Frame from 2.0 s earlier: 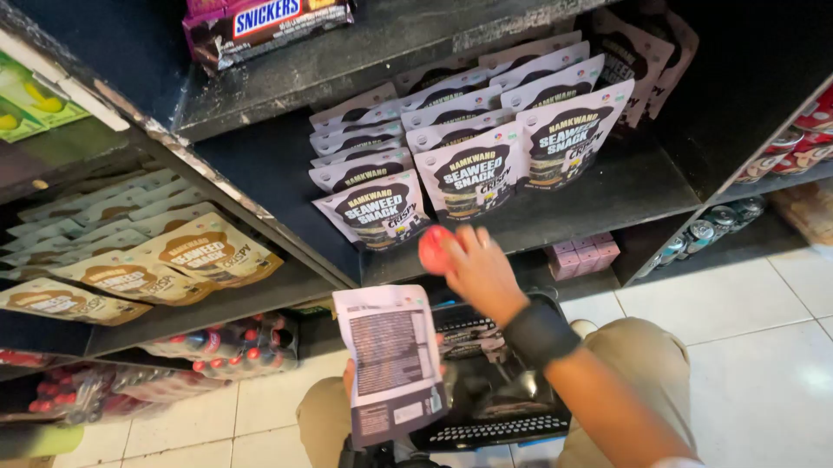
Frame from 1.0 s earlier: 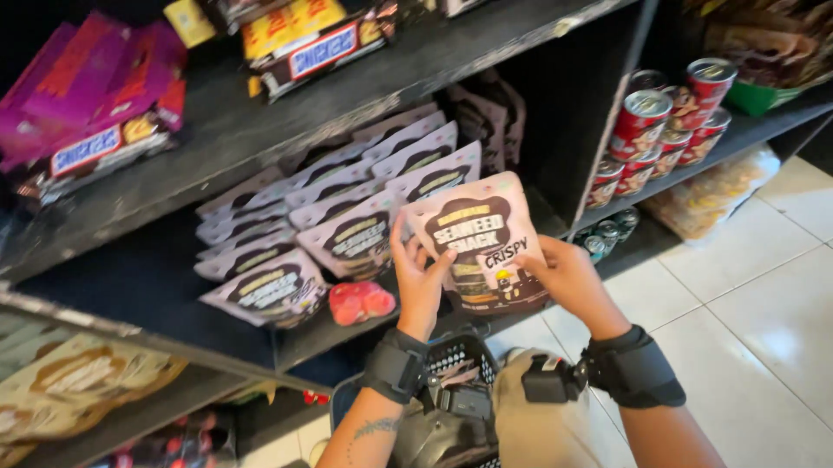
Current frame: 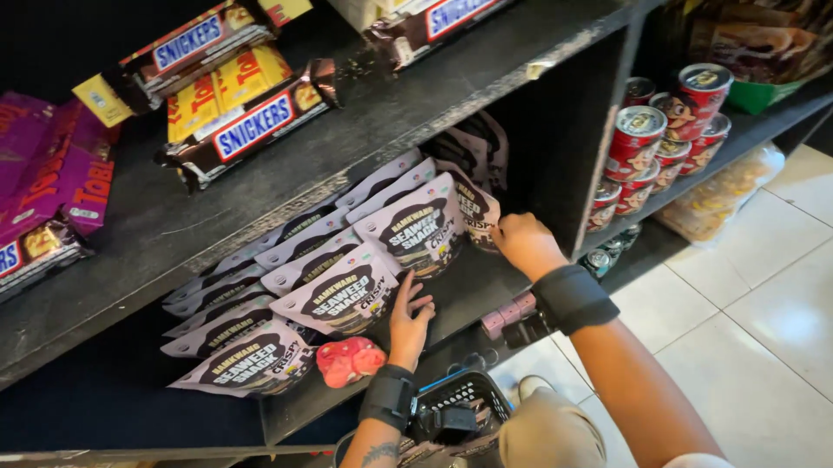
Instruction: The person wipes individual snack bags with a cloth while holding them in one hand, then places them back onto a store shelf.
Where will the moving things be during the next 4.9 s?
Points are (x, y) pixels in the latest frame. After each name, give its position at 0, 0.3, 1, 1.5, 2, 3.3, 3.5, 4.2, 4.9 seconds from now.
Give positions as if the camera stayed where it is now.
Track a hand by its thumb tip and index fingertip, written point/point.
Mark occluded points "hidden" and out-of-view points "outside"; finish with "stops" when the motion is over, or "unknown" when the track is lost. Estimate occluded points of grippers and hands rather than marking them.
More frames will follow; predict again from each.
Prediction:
red cloth: (350, 360) (350, 360) (350, 360) (321, 361) (398, 415) (382, 401) (387, 386) outside outside
pink seaweed snack bag: (474, 208) (464, 193) (472, 164) hidden hidden (466, 132) stops
left hand: (431, 308)/(411, 273) (431, 308)/(411, 276) (434, 310)/(420, 278) (396, 446)/(402, 437) outside outside outside outside outside
right hand: (490, 226)/(501, 230) (477, 217)/(489, 216) (479, 200)/(484, 202) (340, 370)/(327, 344) (413, 434)/(407, 400) (386, 456)/(374, 384) (389, 436)/(377, 383) outside outside

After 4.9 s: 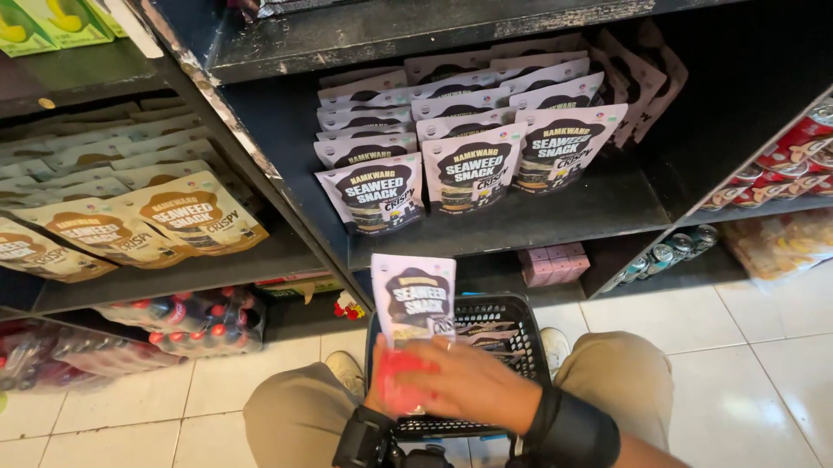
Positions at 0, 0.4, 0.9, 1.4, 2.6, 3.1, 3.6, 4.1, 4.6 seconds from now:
red cloth: (405, 381) (436, 260) (470, 316) (461, 339) (513, 336) (472, 350) (454, 309) (478, 312) (439, 404)
pink seaweed snack bag: (415, 328) (427, 342) (412, 338) (433, 344) (440, 352) (447, 372) (430, 373) (404, 357) (394, 354)
left hand: (373, 331)/(423, 321) (393, 350)/(433, 344) (364, 344)/(407, 330) (370, 339)/(413, 319) (410, 362)/(387, 319) (427, 344)/(469, 347) (404, 345)/(451, 338) (376, 342)/(421, 330) (346, 346)/(388, 326)
right hand: (425, 412)/(393, 386) (436, 298)/(430, 258) (474, 342)/(464, 307) (454, 371)/(437, 351) (501, 346)/(505, 320) (462, 366)/(462, 334) (439, 335)/(440, 307) (462, 326)/(463, 302) (432, 434)/(412, 403)

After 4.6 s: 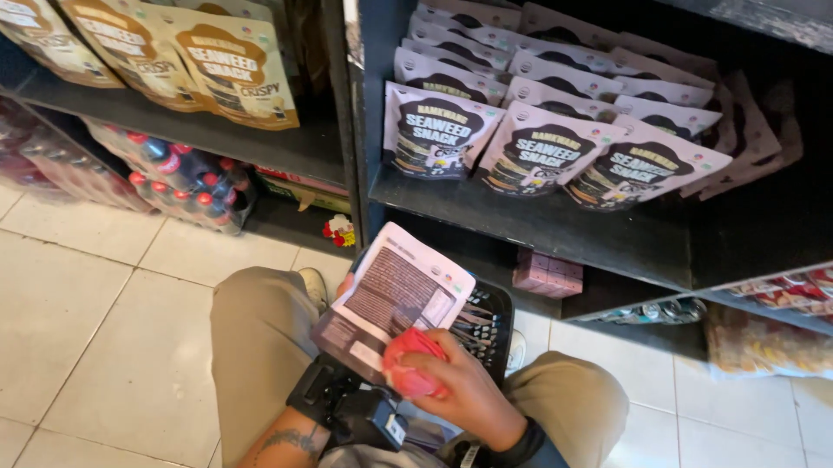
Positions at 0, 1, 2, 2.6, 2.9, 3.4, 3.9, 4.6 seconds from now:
red cloth: (414, 364) (434, 282) (525, 350) (523, 333) (619, 296) (687, 290) (683, 272) (521, 319)
pink seaweed snack bag: (394, 302) (407, 342) (416, 315) (497, 296) (614, 264) (761, 247) (767, 232) (767, 229)
left hand: (350, 273)/(398, 271) (386, 305)/(435, 311) (394, 280)/(395, 254) (458, 266)/(460, 254) (543, 237)/(548, 227) (605, 275)/(618, 234) (534, 298)/(569, 263) (473, 308)/(491, 310)
right hand: (411, 396)/(403, 359) (422, 310)/(427, 277) (519, 360)/(537, 303) (516, 330)/(540, 300) (602, 292)/(648, 275) (681, 276)/(728, 291) (671, 261)/(725, 268) (505, 326)/(526, 307)

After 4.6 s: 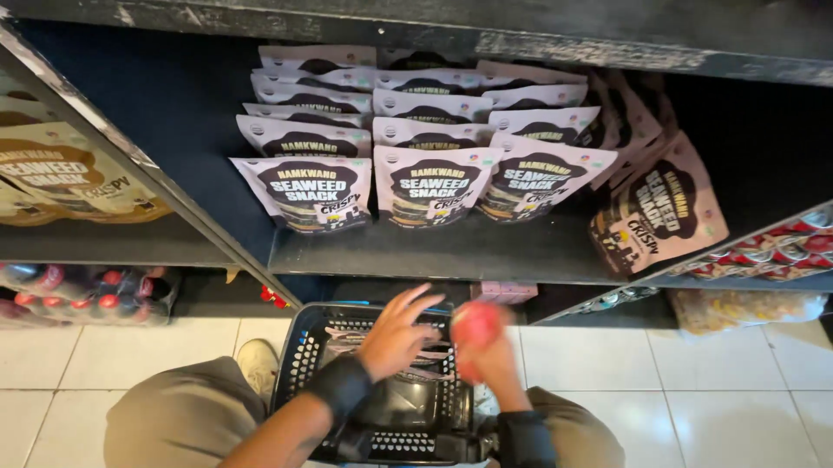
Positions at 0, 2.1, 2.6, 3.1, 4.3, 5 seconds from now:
red cloth: (476, 333) (381, 331) (420, 296) (406, 364) (406, 317) (397, 344)
pink seaweed snack bag: hidden hidden hidden hidden (350, 367) (373, 354)
right hand: (462, 344)/(479, 318) (368, 337)/(366, 323) (402, 322)/(407, 291) (395, 391)/(388, 359) (387, 341)/(394, 307) (382, 366)/(395, 319)

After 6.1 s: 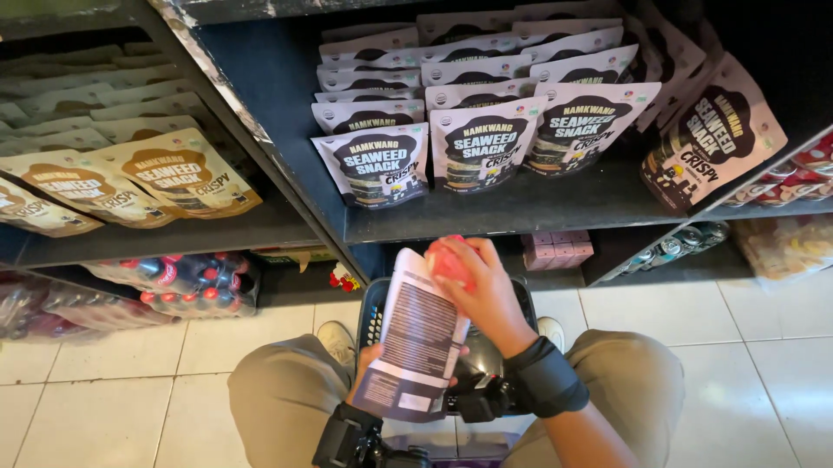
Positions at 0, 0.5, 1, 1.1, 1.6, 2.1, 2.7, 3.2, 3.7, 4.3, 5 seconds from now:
red cloth: (450, 263) (407, 388) (427, 306) (405, 346) (427, 221) (456, 206) stops
pink seaweed snack bag: (415, 338) (382, 320) (406, 340) (404, 331) (385, 331) (437, 276) (671, 195) (686, 157) (678, 148) stops
left hand: (385, 340)/(434, 338) (343, 322)/(383, 307) (367, 333)/(395, 325) (361, 330)/(392, 322) (339, 329)/(404, 301) (438, 296)/(430, 235) (655, 239)/(652, 151) (669, 208)/(656, 144) (655, 199)/(649, 139) (596, 241)/(608, 207) (420, 361)/(422, 349)
right hand: (438, 282)/(447, 245) (406, 411)/(389, 379) (414, 326)/(416, 299) (399, 368)/(391, 340) (429, 243)/(424, 211) (478, 285)/(490, 241) (646, 236)/(655, 223) (675, 205)/(692, 195) (665, 192)/(675, 209) (664, 199)/(682, 199) (480, 338)/(476, 337)

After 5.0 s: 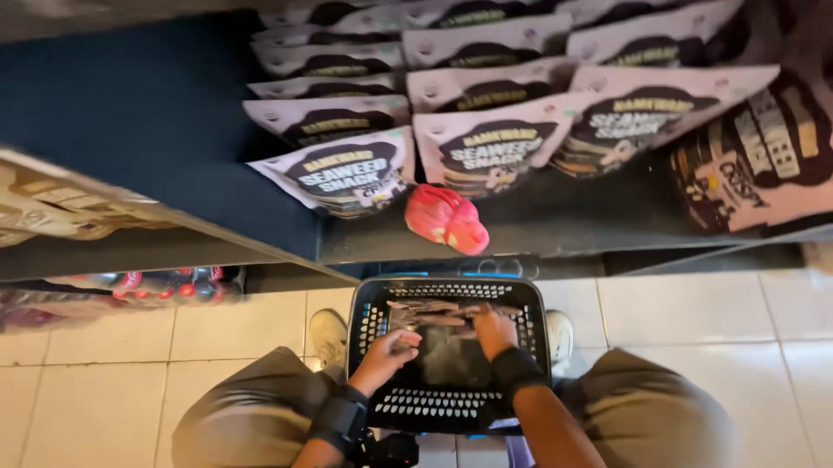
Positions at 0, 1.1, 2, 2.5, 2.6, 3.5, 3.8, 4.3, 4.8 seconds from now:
red cloth: (445, 218) (436, 195) (319, 429) (337, 429) (340, 422) (352, 297) (421, 278) (392, 420) (378, 422)
pink seaweed snack bag: hidden (373, 349) (351, 316) (345, 353) (352, 346) (395, 373) (363, 378) (324, 402) (378, 368)
left hand: (418, 352)/(419, 338) (305, 371)/(395, 334) (292, 358)/(352, 334) (288, 365)/(354, 332) (294, 362)/(357, 336) (364, 395)/(412, 380) (316, 388)/(373, 362) (255, 414)/(340, 356) (327, 361)/(375, 350)
right hand: (482, 318)/(478, 317) (413, 244)/(408, 220) outside outside/(289, 467) outside (351, 356)/(326, 322) (410, 332)/(401, 297) outside/(363, 464) outside/(344, 446)

